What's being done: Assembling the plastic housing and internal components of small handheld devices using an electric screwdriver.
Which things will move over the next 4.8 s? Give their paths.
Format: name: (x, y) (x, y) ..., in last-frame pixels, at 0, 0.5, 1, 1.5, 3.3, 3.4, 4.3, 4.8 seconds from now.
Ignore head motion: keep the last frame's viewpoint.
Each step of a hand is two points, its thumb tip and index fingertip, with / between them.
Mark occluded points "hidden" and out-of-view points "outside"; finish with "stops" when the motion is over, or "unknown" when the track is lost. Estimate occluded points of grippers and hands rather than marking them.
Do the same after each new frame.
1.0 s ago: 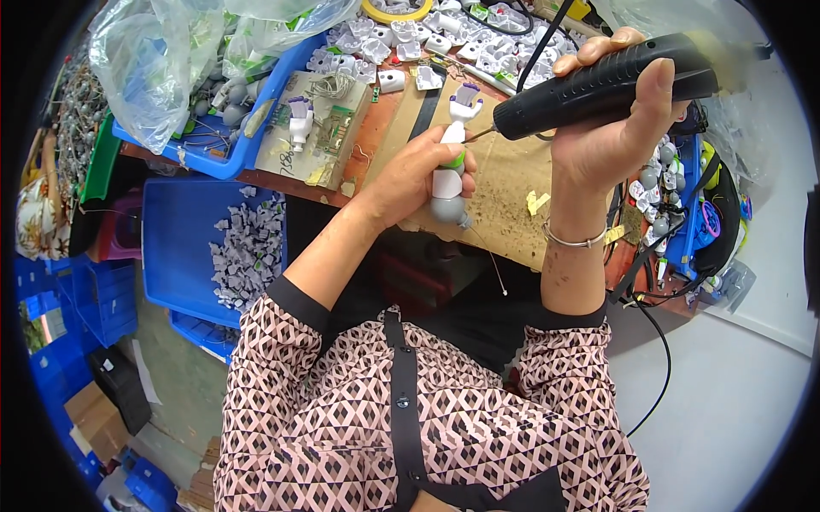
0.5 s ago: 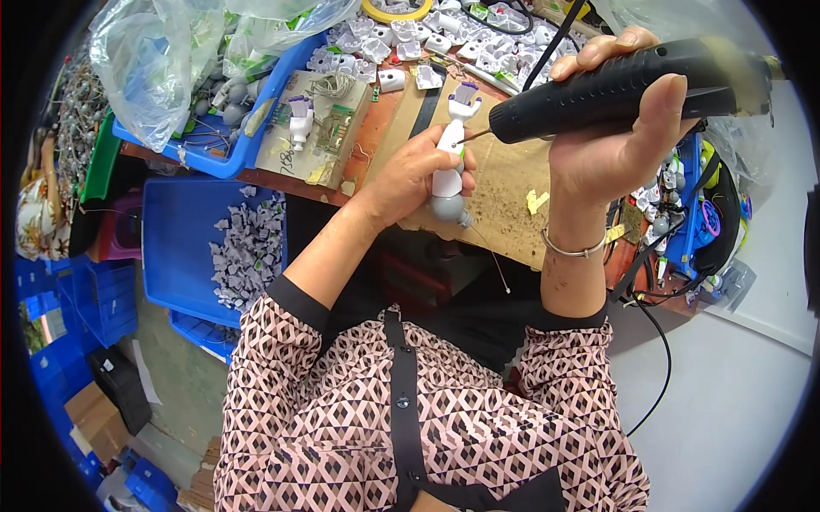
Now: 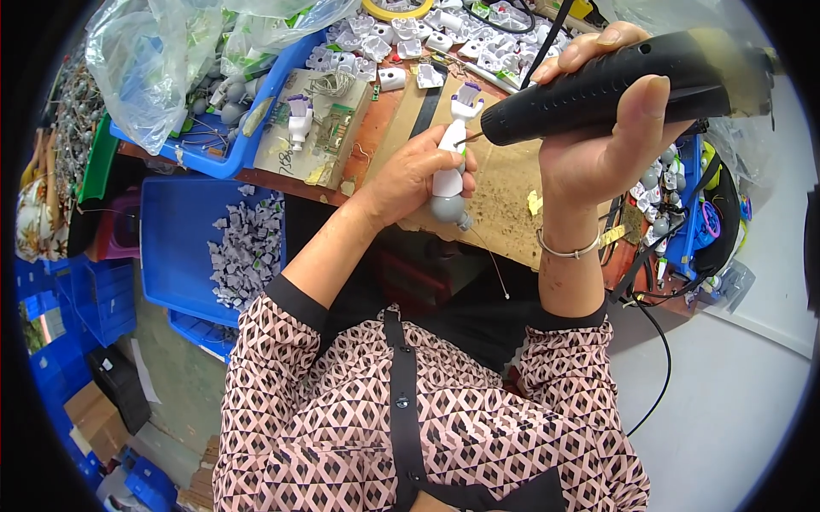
black electric screwdriver: (612, 90) (585, 57) (575, 60) (594, 62) (559, 152) stops
white and green toy arm: (450, 160) (445, 163) (444, 171) (452, 161) (488, 190) (490, 194) (479, 197) (472, 202)
left hand: (459, 155)/(473, 137) (466, 154)/(466, 149) (461, 162)/(464, 161) (463, 160)/(472, 149) (491, 214)/(490, 178) (492, 216)/(491, 180) (481, 206)/(494, 188) (476, 208)/(479, 196)
right hand: (663, 95)/(654, 34) (515, 64)/(520, 25) (541, 114)/(502, 49) (650, 38)/(632, 3) (522, 215)/(529, 197) (518, 216)/(525, 198) (510, 218)/(517, 200) (499, 207)/(498, 215)

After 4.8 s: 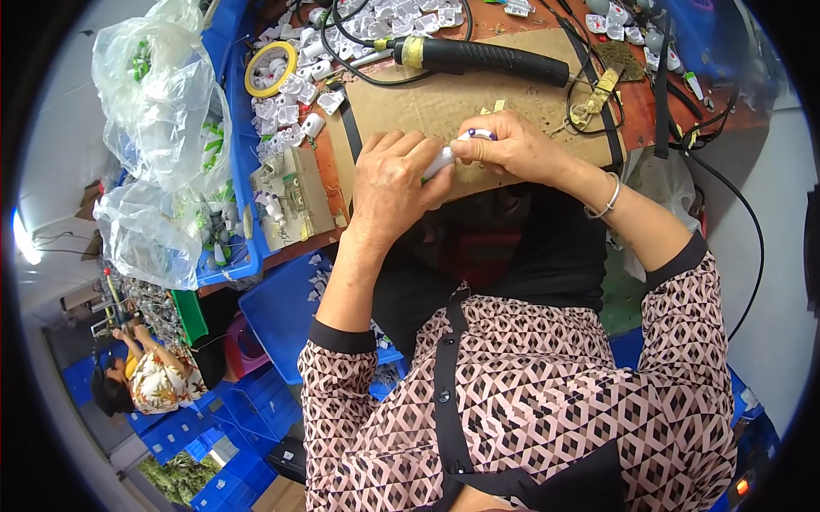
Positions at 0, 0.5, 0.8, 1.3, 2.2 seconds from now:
white and green toy arm: (433, 165) (457, 135) (449, 120) (476, 103) (493, 119)
left hand: (443, 166)/(434, 155) (460, 151)/(448, 112) (464, 133)/(442, 103) (465, 127)/(456, 98) (469, 138)/(464, 104)
right hand: (455, 152)/(471, 157) (458, 90)/(447, 78) (471, 105)/(464, 89) (489, 151)/(489, 95) (521, 125)/(479, 129)

